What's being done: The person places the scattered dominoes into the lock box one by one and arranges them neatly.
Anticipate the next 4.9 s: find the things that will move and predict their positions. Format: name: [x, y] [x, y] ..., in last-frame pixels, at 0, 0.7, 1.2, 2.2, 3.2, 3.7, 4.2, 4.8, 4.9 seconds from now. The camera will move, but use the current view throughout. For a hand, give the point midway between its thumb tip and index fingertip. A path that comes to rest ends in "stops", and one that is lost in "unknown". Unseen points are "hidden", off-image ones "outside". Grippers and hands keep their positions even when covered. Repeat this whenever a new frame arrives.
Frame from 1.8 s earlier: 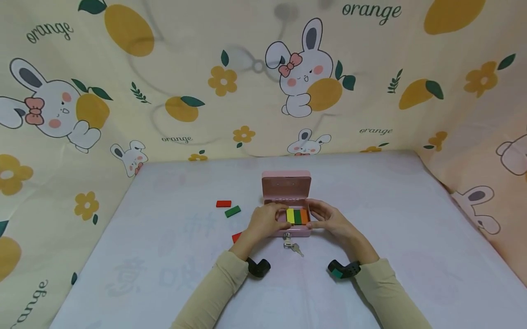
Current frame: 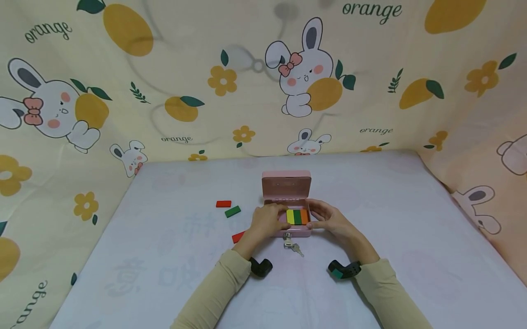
left hand: [294, 217] [295, 214] [294, 211] [284, 211] [259, 213] [254, 222] [246, 235] stops

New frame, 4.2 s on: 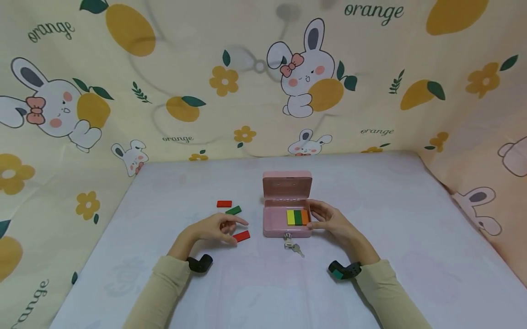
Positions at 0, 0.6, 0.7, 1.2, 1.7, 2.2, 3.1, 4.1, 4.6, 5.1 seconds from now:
red domino: [241, 237] [241, 237] [241, 237] [241, 237] [242, 236] [246, 233] [251, 222] [261, 218] [265, 219] [271, 216]
left hand: [247, 235] [245, 236] [245, 236] [245, 238] [247, 237] [251, 234] [256, 223] [266, 220] [271, 220] [277, 217]

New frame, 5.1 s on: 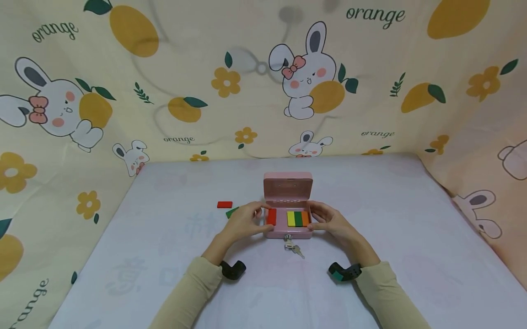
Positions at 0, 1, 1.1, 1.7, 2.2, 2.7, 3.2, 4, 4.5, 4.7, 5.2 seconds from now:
red domino: [272, 217] [281, 215] stops
left hand: [277, 218] [287, 217] [287, 217] [289, 218] [289, 218] [289, 219] [289, 219] [289, 219] [289, 218] [287, 217] [283, 215]

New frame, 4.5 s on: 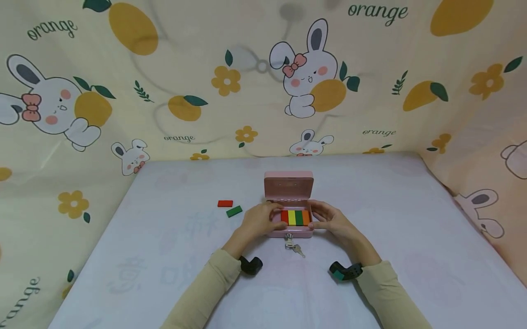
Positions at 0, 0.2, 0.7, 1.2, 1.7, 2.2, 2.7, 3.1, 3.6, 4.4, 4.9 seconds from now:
left hand: [290, 217] [288, 216] [284, 215] [272, 210] [258, 207] [242, 203] [231, 203] stops

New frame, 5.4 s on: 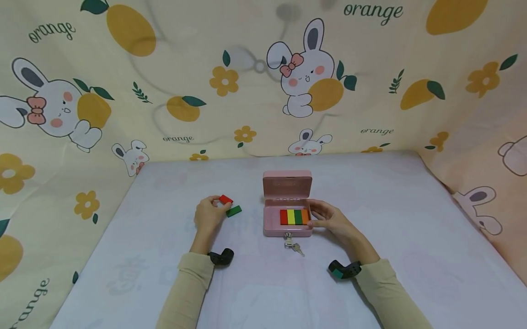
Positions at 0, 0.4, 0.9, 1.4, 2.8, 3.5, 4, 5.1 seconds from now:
red domino: [226, 200] [230, 200] [235, 201] [240, 203] [254, 208] [260, 211] [265, 212] [272, 214]
left hand: [230, 200] [235, 201] [239, 202] [244, 204] [259, 209] [265, 212] [270, 213] [277, 215]

